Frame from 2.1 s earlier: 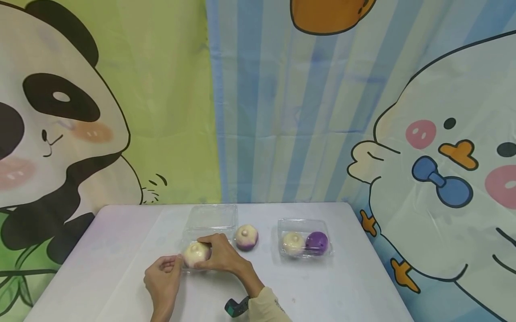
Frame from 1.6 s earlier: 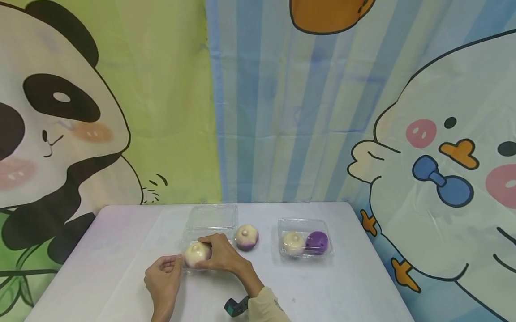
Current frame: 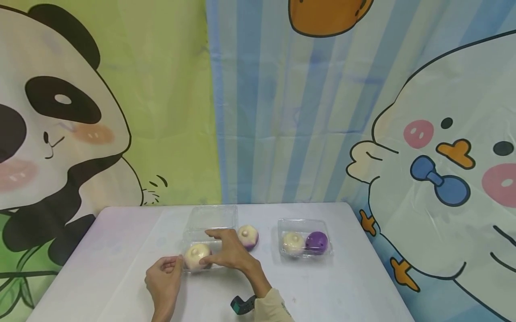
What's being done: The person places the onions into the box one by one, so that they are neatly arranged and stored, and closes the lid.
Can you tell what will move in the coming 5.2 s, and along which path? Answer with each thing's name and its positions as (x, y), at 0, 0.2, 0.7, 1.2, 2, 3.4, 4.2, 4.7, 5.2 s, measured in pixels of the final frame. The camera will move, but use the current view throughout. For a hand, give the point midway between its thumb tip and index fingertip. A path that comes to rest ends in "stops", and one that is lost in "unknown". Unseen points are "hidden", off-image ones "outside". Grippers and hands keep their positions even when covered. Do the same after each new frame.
right hand: (199, 248) (200, 248) (202, 248) (205, 247) (212, 244) (239, 231) (244, 234) (245, 236) (245, 238)

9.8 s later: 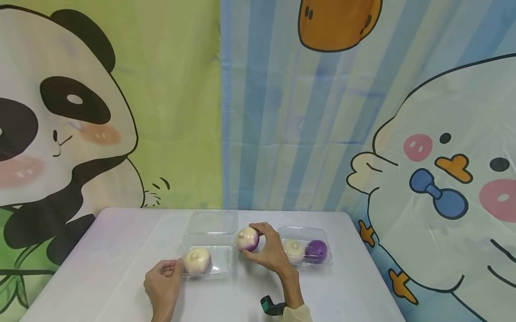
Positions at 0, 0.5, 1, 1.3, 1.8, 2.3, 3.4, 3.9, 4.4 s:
white and purple onion: (248, 240) (244, 242) (239, 243) (237, 244) (236, 244) (235, 246) (230, 249) (228, 250) (226, 252)
right hand: (243, 241) (239, 243) (234, 244) (233, 245) (232, 245) (230, 247) (225, 251) (223, 252) (221, 253)

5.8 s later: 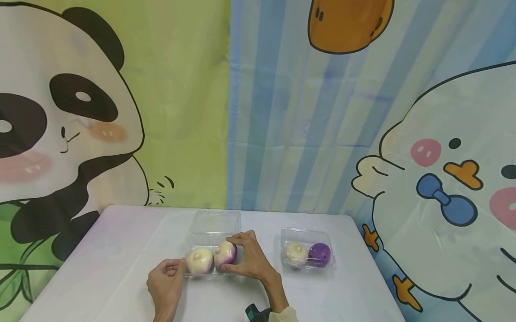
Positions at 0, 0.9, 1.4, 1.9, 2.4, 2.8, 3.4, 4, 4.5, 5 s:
right hand: (221, 256) (220, 256) (220, 256) (220, 250) (229, 234) (242, 228) stops

